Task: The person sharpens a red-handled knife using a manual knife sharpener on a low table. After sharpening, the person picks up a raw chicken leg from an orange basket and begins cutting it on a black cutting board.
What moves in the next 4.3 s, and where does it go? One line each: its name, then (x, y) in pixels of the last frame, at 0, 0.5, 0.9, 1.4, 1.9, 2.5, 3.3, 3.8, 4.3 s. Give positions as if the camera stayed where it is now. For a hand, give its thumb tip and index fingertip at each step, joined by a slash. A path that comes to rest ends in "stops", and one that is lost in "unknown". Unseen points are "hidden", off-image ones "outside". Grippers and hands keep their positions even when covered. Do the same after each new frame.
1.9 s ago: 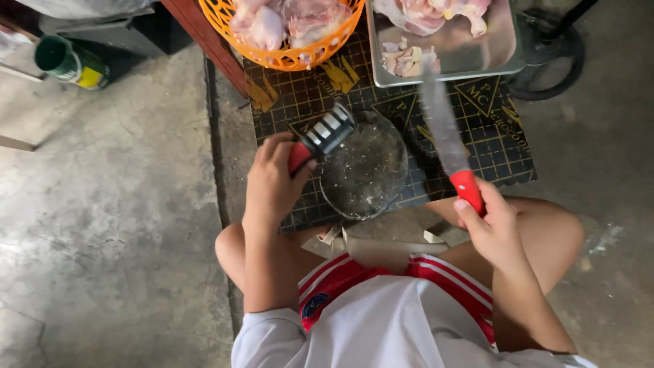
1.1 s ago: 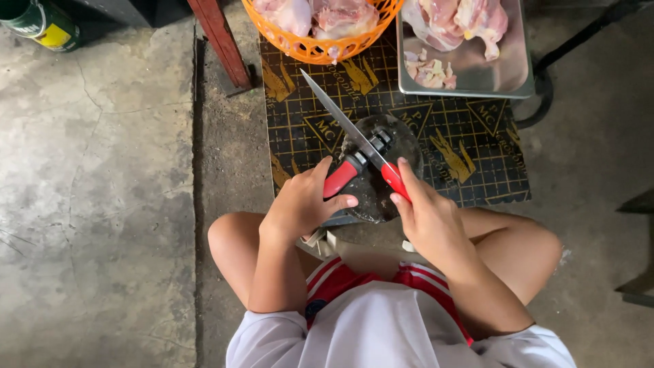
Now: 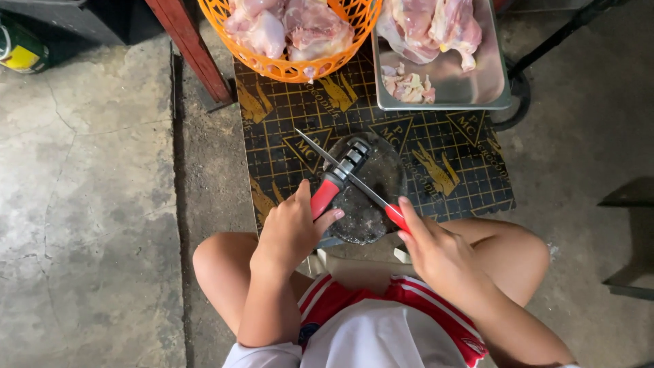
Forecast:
red-handled knife: (361, 185) (408, 213) (415, 205) (349, 172) (347, 171) (401, 208) (333, 162) (364, 184) (419, 216)
right hand: (402, 239)/(403, 200) (467, 262)/(458, 221) (492, 260)/(471, 207) (402, 220)/(391, 176) (385, 226)/(386, 190) (456, 263)/(450, 217) (384, 212)/(376, 168) (404, 241)/(405, 201) (479, 269)/(468, 220)

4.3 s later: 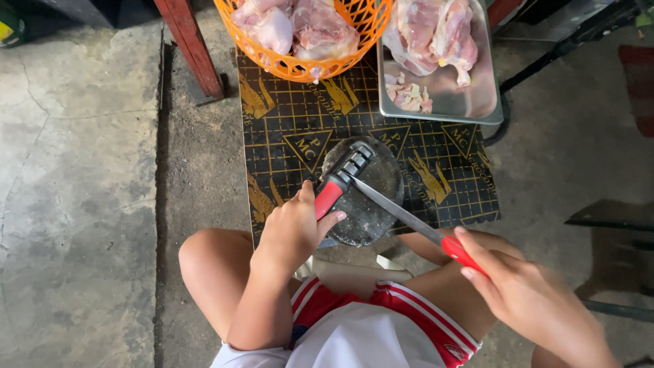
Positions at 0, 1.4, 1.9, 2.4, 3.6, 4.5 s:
red-handled knife: (415, 222) (393, 211) (373, 185) (336, 165) (342, 172) (411, 225)
right hand: (470, 275)/(461, 227) (443, 264)/(437, 223) (430, 227)/(419, 188) (371, 222)/(372, 186) (392, 218)/(380, 179) (464, 281)/(458, 231)

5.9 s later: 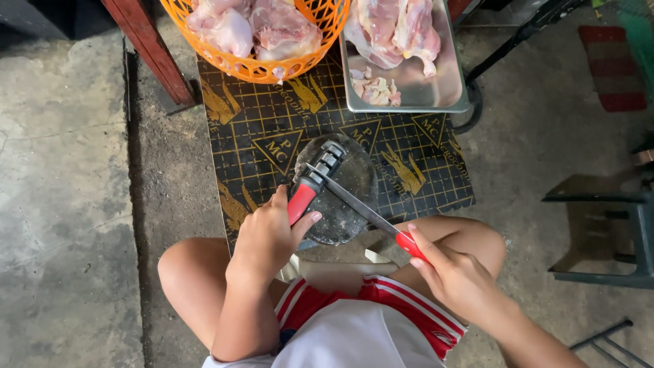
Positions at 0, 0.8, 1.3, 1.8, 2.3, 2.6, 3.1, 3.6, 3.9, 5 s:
red-handled knife: (371, 216) (293, 154) (363, 206) (387, 212) (352, 187) (312, 169) (336, 185) (387, 218) (386, 208) (327, 181)
left hand: (318, 216)/(282, 188) (314, 217)/(281, 191) (317, 217)/(280, 188) (318, 216)/(282, 190) (317, 215)/(283, 191) (318, 215)/(285, 191) (318, 214)/(288, 204) (322, 216)/(290, 200) (323, 217)/(289, 201) (314, 217)/(283, 196)
right hand: (418, 267)/(415, 224) (336, 205)/(331, 166) (407, 255)/(404, 215) (443, 255)/(430, 215) (413, 229)/(400, 189) (364, 209)/(355, 171) (373, 238)/(377, 204) (436, 272)/(429, 226) (445, 257)/(431, 209) (362, 235)/(363, 199)

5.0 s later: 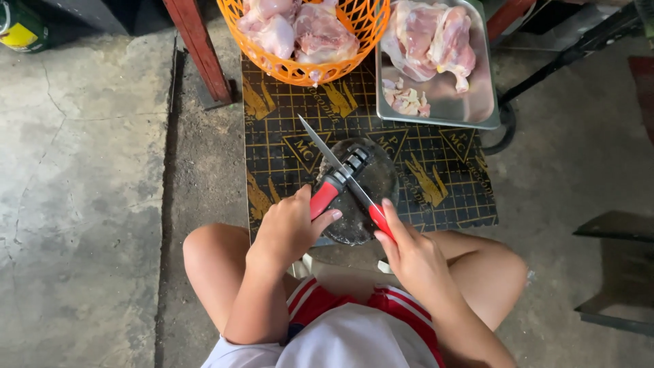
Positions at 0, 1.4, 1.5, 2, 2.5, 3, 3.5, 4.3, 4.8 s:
red-handled knife: (350, 181) (316, 152) (316, 150) (367, 196) (400, 213) (323, 161) (353, 181) (394, 205) (319, 157)
left hand: (335, 214)/(307, 192) (333, 212)/(304, 190) (333, 211)/(304, 191) (339, 213)/(310, 204) (339, 214)/(310, 205) (341, 216)/(311, 199) (339, 214)/(310, 204) (340, 215)/(311, 209) (337, 216)/(310, 196)
right hand: (380, 237)/(384, 202) (356, 201)/(353, 166) (351, 203)/(352, 169) (400, 255)/(405, 215) (474, 275)/(451, 243) (379, 213)/(360, 187) (396, 243)/(390, 216) (463, 261)/(435, 227) (366, 211)/(351, 185)

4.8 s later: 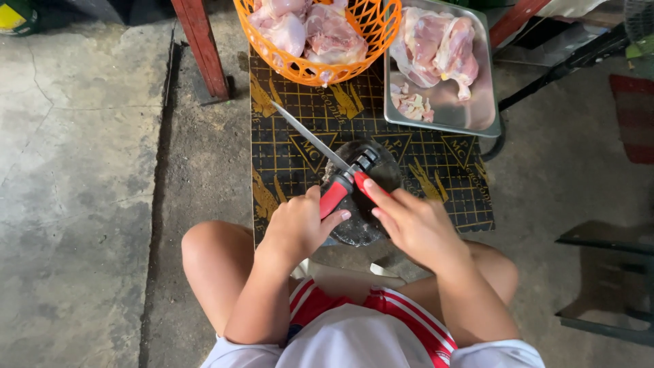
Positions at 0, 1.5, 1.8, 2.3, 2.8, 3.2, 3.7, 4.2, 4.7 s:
red-handled knife: (331, 154) (379, 190) (341, 162) (347, 159) (384, 209) (411, 222) (395, 208) (381, 195) (368, 182)
left hand: (344, 215)/(317, 194) (351, 216)/(321, 207) (348, 217)/(320, 193) (346, 213)/(317, 189) (345, 213)/(314, 186) (351, 213)/(320, 200) (354, 211)/(323, 191) (351, 217)/(325, 199) (351, 211)/(320, 197)
right hand: (376, 210)/(362, 183) (440, 241)/(415, 210) (388, 218)/(372, 192) (376, 225)/(372, 201) (423, 268)/(421, 241) (467, 290)/(449, 249) unknown

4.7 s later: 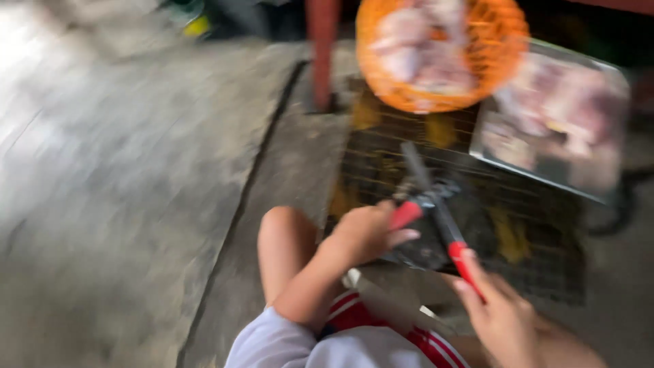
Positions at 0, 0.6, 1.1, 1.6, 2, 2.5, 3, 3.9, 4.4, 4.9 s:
red-handled knife: (440, 215) (482, 284) (450, 200) (433, 171) (445, 192) (478, 263) (499, 271) (478, 269) (504, 274) (428, 185)
red and black knife sharpener: (421, 204) (406, 208) (409, 212) (410, 213) (409, 212) (408, 213) (412, 217) stops
left hand: (416, 237)/(389, 216) (405, 234)/(382, 203) (407, 239)/(381, 210) (405, 241)/(382, 209) (406, 239)/(382, 207) (405, 240)/(381, 204) (409, 248)/(384, 208) stops
right hand: (462, 288)/(468, 255) (526, 357)/(528, 327) (477, 270)/(476, 247) (459, 240)/(455, 216) (468, 260)/(465, 234) (519, 343)/(520, 304) (564, 362)/(545, 310) (524, 343)/(521, 311) (573, 357)/(550, 309) (461, 257)/(459, 230)

